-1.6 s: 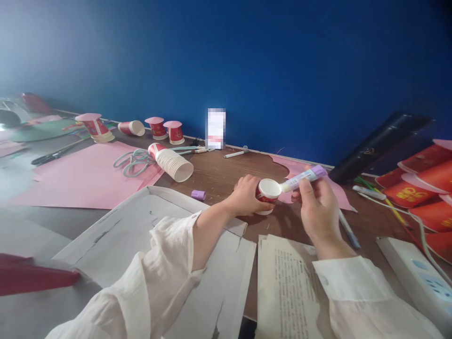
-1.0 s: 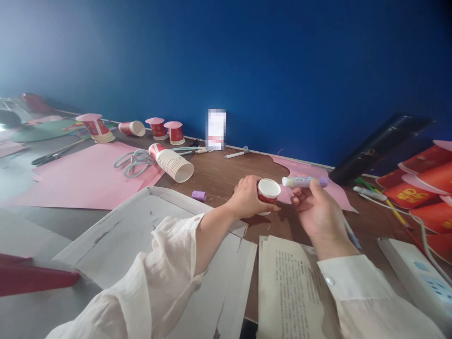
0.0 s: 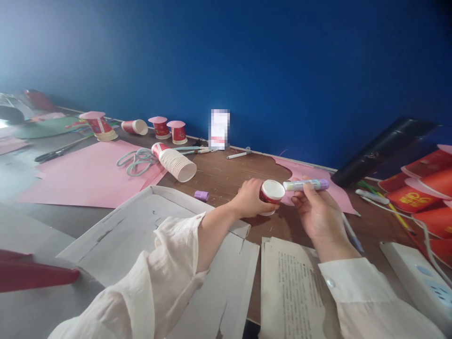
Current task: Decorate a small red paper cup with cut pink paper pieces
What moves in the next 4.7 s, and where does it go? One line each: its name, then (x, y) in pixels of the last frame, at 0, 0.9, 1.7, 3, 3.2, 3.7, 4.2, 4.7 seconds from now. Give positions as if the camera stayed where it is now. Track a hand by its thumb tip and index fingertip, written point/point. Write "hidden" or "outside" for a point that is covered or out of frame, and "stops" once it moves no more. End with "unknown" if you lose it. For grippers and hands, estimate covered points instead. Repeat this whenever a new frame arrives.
purple glue stick: (307, 186) (310, 184) (307, 185) (306, 183) (313, 185) (375, 211) (358, 220) (381, 237)
black-handled scissors: hidden hidden hidden hidden hidden (318, 200) (318, 200) (308, 192)
left hand: (280, 207)/(268, 193) (276, 209)/(273, 181) (277, 205)/(268, 189) (278, 208)/(271, 198) (278, 209)/(273, 195) (278, 208)/(272, 189) (281, 211)/(268, 176) (248, 158)/(253, 165)
right hand: (305, 181)/(302, 178) (312, 178)/(307, 176) (306, 182)/(305, 175) (305, 182)/(307, 170) (313, 181)/(308, 175) (358, 204)/(377, 206) (363, 199)/(370, 200) (312, 199)/(304, 204)

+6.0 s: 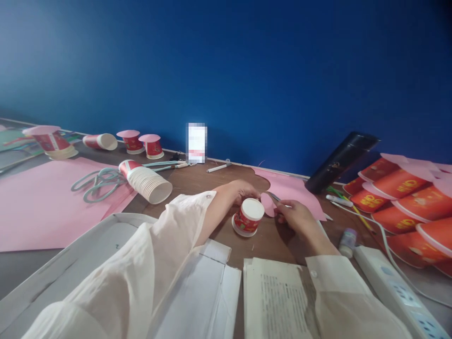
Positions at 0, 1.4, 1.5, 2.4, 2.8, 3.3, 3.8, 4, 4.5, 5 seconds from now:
black-handled scissors: (280, 203) (303, 223) stops
right hand: (275, 204)/(275, 208) (282, 199)/(275, 211) (279, 201)/(275, 213) (266, 207)/(273, 220) (265, 206)/(272, 220) (263, 206)/(271, 220) (262, 207)/(270, 219) (262, 206)/(270, 219) (262, 206)/(268, 219) (265, 203)/(268, 213)

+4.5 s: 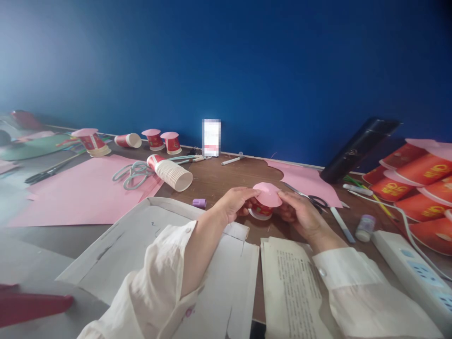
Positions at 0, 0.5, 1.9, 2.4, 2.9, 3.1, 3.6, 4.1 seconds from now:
left hand: (263, 192)/(255, 197) (264, 190)/(256, 197) (265, 186)/(266, 188) stops
right hand: (277, 190)/(283, 203) (281, 188)/(283, 198) (277, 190)/(269, 185) (275, 189)/(268, 187) (271, 195)/(269, 185) (270, 196)/(269, 184) stops

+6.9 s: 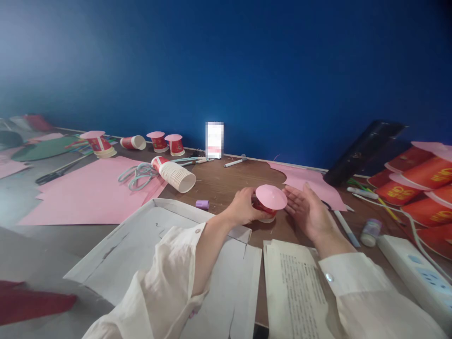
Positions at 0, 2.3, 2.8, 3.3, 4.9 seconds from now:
red paper cup: (266, 207) hidden hidden (145, 149) (145, 149)
pink paper circle: (271, 197) hidden hidden (141, 140) (141, 140)
right hand: (304, 182)/(286, 188) (274, 199)/(273, 201) (274, 199)/(273, 202) (273, 199)/(270, 200) (272, 202)/(266, 202)

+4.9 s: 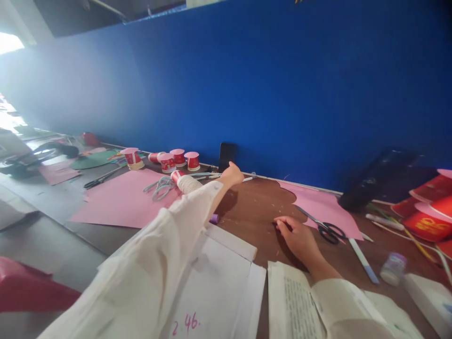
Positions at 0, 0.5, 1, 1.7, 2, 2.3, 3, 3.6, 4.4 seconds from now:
red paper cup: hidden hidden hidden (202, 198) (204, 197) (212, 195) (280, 202) (270, 214) (273, 219)
right hand: (279, 222)/(274, 222) (279, 221)/(273, 222) (280, 221)/(273, 222) (278, 221)/(273, 221) (279, 222)/(274, 222) (279, 222)/(274, 221) (287, 212)/(281, 207) (265, 226)/(271, 216) (315, 224)/(316, 220)

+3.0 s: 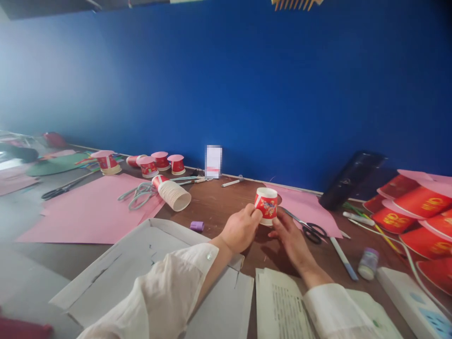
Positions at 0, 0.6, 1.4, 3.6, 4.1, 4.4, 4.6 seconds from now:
black-handled scissors: (306, 227) (306, 227) (300, 223) (288, 239) stops
red paper cup: (266, 205) (257, 219) (259, 223) (253, 211) stops
white pen with blue cap: (343, 258) (343, 258) (343, 258) hidden (317, 238) (318, 232) (324, 223)
left hand: (255, 221)/(258, 222) (244, 203)/(244, 201) (256, 210)/(252, 200) (255, 219)/(247, 192) stops
right hand: (273, 216)/(268, 210) (252, 231)/(258, 220) (299, 225)/(300, 221) unknown

